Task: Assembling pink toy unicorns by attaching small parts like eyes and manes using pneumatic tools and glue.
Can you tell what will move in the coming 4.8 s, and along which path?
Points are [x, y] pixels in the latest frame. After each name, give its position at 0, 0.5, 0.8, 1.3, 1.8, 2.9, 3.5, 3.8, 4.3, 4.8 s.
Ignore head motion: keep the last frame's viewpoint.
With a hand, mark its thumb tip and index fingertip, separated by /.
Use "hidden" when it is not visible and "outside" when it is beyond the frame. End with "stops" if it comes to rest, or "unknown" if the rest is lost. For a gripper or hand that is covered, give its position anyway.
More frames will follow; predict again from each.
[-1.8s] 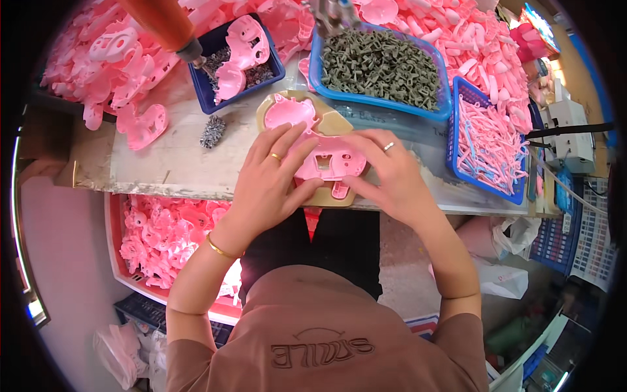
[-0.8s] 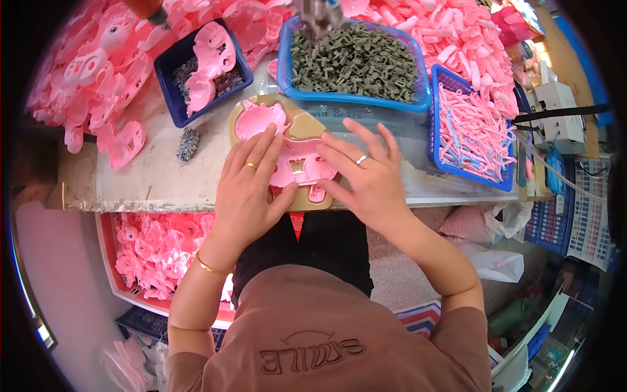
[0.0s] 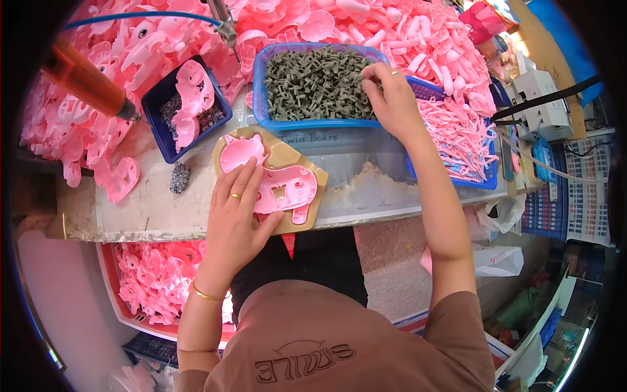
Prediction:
small gray plastic connector: [366, 80] [319, 176] [313, 193] [309, 190] [310, 192] [296, 206] [249, 195] [255, 196] [250, 196] [245, 196]
thin pink plastic link rod: hidden hidden hidden [444, 126] [402, 165] [303, 196] [262, 192] [267, 190] [275, 187] [275, 187]
left hand: [275, 213]/[259, 165] [311, 184]/[311, 165] [293, 187]/[300, 177] [295, 191]/[300, 173] [293, 180]/[303, 170] [291, 190]/[300, 182] [244, 202]/[246, 187] [264, 220]/[257, 202] [267, 219]/[259, 199] [263, 219]/[260, 196]
right hand: [365, 80]/[366, 74] [318, 185]/[313, 170] [433, 128]/[432, 123] [439, 124]/[444, 127] [398, 140]/[397, 127] [309, 205]/[306, 193] [280, 195]/[274, 189] [282, 195]/[276, 188] [299, 187]/[303, 179] [297, 185]/[301, 173]

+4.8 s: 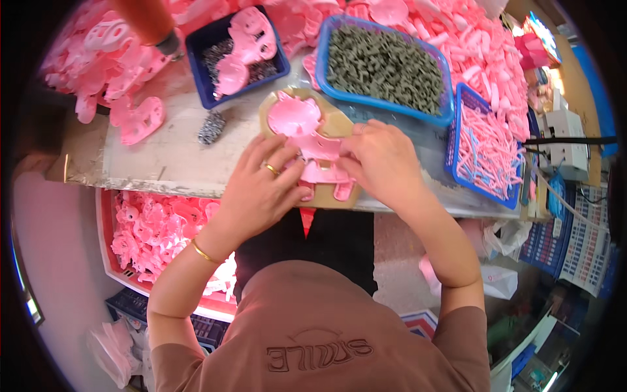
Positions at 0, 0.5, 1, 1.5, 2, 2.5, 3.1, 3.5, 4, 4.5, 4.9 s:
orange electric screwdriver: [147, 18] outside outside outside [375, 26] [405, 41] [438, 67] [429, 67] [430, 68] [422, 71] [323, 24]
left hand: [297, 189]/[301, 164] [210, 83]/[209, 78] [222, 66]/[222, 68] [265, 94]/[256, 88] [327, 166]/[322, 156] [329, 166]/[325, 154] [334, 180]/[338, 160] [335, 181]/[338, 163] [336, 181]/[338, 164] [335, 179]/[337, 163] [327, 190]/[332, 164]

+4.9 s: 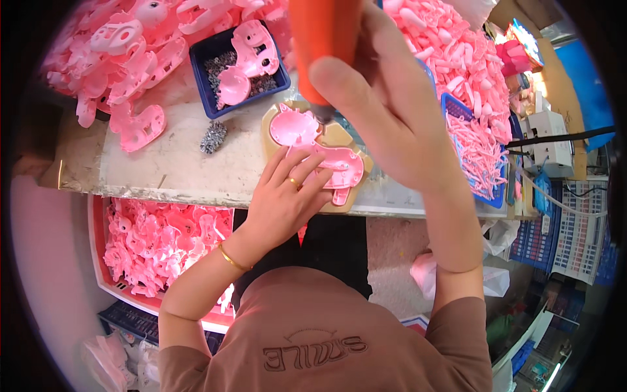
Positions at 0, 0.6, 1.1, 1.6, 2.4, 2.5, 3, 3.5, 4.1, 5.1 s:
pink unicorn body shell: [319, 155] [319, 155] [319, 155] [319, 155] [176, 250] hidden hidden hidden hidden hidden
orange electric screwdriver: [326, 39] hidden hidden outside stops
black and silver pneumatic driver with blue hose: hidden [401, 14] [382, 84] [374, 92] outside stops
pink unicorn leg piece: hidden hidden hidden hidden hidden [431, 74] [437, 80] [346, 169] [313, 180] [307, 192]
pink unicorn leg piece: hidden hidden hidden hidden hidden hidden hidden hidden [483, 49] [344, 183]
left hand: [324, 196]/[329, 171] [318, 198]/[328, 166] [323, 197]/[325, 166] [321, 195]/[325, 168] [154, 276]/[148, 256] [142, 258]/[131, 231] [278, 215]/[292, 184] [323, 199]/[339, 179] [304, 213]/[314, 193] [276, 183]/[283, 163]

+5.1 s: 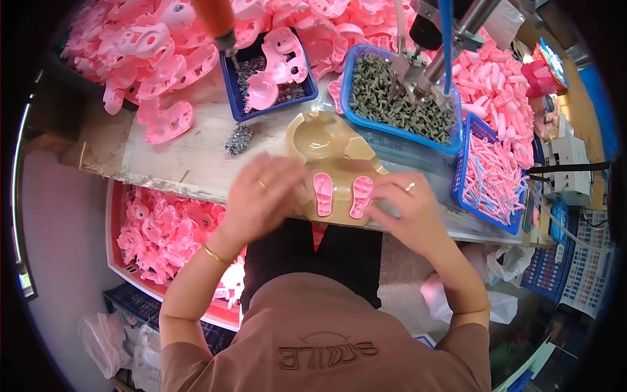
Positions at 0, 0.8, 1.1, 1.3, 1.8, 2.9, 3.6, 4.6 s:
pink unicorn body shell: [277, 67] [346, 163] [333, 167] [336, 168] [336, 165] [332, 162] stops
pink unicorn leg piece: [361, 197] [357, 209] stops
small gray plastic connector: hidden hidden hidden hidden hidden [410, 108] [334, 166] [341, 180]
left hand: [294, 191]/[303, 172] [303, 160]/[306, 149] [302, 167]/[314, 149] [318, 187]/[324, 150] [326, 198]/[330, 152] [334, 195]/[341, 153] [340, 172]/[345, 164] [340, 167]/[341, 167]
right hand: [369, 207]/[375, 196] [385, 179]/[380, 148] [359, 211]/[348, 174] [369, 205]/[371, 163] [365, 197]/[368, 160] [420, 106]/[411, 100] [478, 163]/[479, 160] [364, 190]/[358, 179]

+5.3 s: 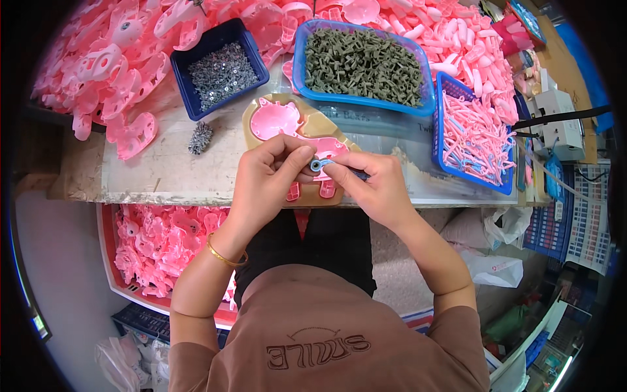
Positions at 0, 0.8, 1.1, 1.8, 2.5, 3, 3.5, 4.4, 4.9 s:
orange electric screwdriver: [131, 53] [131, 53] [131, 53] [131, 53] [131, 53] outside outside [280, 22] [374, 49]
small gray plastic connector: [315, 166] [284, 159] stops
thin blue plastic link rod: [338, 168] [293, 161] [293, 160] [307, 158] [294, 160] [312, 158] stops
left hand: [307, 148]/[312, 150] [260, 156]/[263, 144] [284, 185]/[286, 165] [287, 188]/[290, 166] [294, 188]/[295, 165] [214, 99]/[208, 98] [225, 96]/[219, 94] [294, 148]/[282, 139] [313, 178]/[311, 153]
right hand: [328, 169]/[329, 164] [301, 163]/[300, 155] [302, 164]/[301, 156] [329, 162]/[337, 160] [304, 150]/[304, 127] [132, 14]/outside [206, 7]/outside [226, 53]/[226, 44] [308, 97]/[309, 72]

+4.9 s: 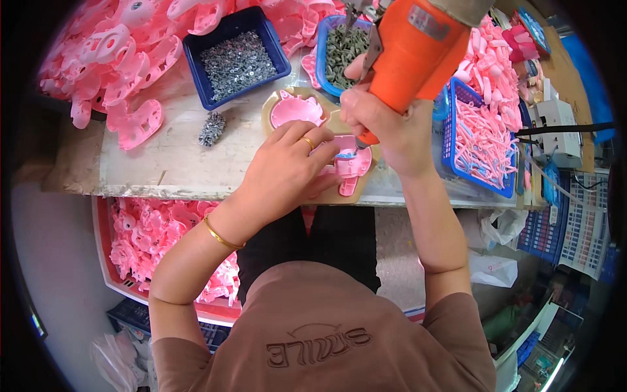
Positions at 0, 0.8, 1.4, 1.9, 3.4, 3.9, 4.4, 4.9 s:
pink unicorn body shell: [328, 140] [328, 140] [328, 140] [328, 140] [328, 140] [226, 244] hidden hidden
orange electric screwdriver: [416, 57] [416, 69] outside stops
black and silver pneumatic driver with blue hose: hidden hidden hidden [400, 2] [410, 5] outside stops
thin blue plastic link rod: [344, 156] [344, 156] [344, 156] [344, 156] [344, 156] [228, 261] hidden hidden
pink unicorn leg piece: hidden hidden hidden hidden hidden hidden [415, 20] [367, 120]
left hand: [332, 176]/[331, 151] [334, 175]/[327, 156] [320, 188]/[324, 159] unknown
right hand: [346, 95]/[346, 69] [350, 100]/[359, 87] outside unknown

